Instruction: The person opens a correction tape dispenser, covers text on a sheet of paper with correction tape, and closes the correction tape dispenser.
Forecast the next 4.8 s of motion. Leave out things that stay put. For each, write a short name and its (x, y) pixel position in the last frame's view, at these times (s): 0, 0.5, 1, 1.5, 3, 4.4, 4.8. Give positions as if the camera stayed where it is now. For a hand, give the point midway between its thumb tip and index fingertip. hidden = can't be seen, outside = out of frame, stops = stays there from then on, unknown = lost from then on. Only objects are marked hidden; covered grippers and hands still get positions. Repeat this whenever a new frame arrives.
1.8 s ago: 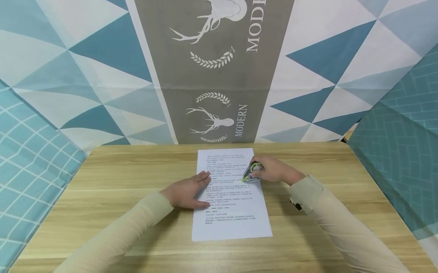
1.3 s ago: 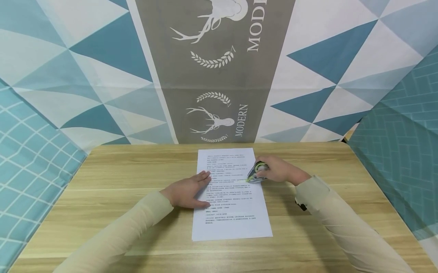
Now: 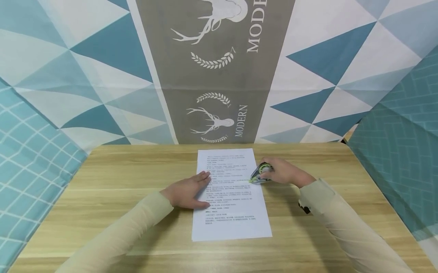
black and green correction tape dispenser: (261, 172) (262, 173) (264, 174) (268, 175) (267, 178) stops
left hand: (206, 193) (205, 193) (205, 193) (206, 193) (165, 198) (157, 204) (158, 202)

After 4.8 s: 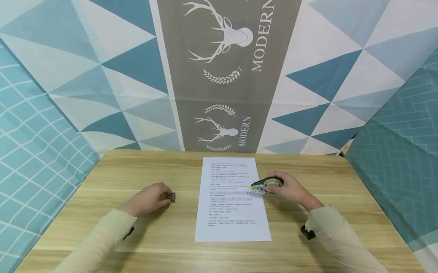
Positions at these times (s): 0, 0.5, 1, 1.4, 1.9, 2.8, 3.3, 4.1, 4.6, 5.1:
black and green correction tape dispenser: (267, 184) (267, 185) (265, 184) (264, 185) (260, 185) (254, 185) (250, 185) stops
small dark translucent dispenser cap: (172, 197) (176, 198) (183, 193) (192, 191) (208, 188) (222, 187) (224, 187) (226, 188) stops
left hand: (166, 202) (170, 202) (178, 197) (185, 194) (203, 192) (218, 192) (220, 192) (223, 192) stops
right hand: (262, 185) (262, 186) (261, 185) (259, 184) (255, 184) (249, 183) (244, 184) stops

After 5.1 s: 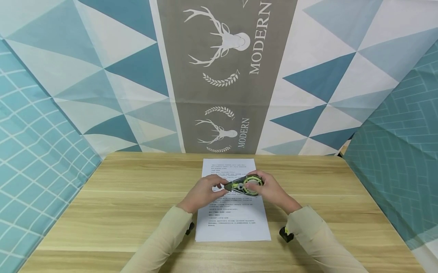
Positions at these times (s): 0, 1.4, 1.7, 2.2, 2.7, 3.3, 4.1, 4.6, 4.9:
black and green correction tape dispenser: (246, 185) (246, 191) (249, 189) (256, 189) (269, 185) (281, 183) (285, 184) stops
small dark translucent dispenser cap: (228, 187) (228, 189) (232, 186) (240, 183) (253, 177) (269, 171) (275, 172) stops
left hand: (225, 190) (224, 192) (221, 194) (216, 203) (214, 210) unknown
right hand: (241, 183) (242, 186) (246, 185) (254, 184) (268, 179) (283, 177) (289, 180) stops

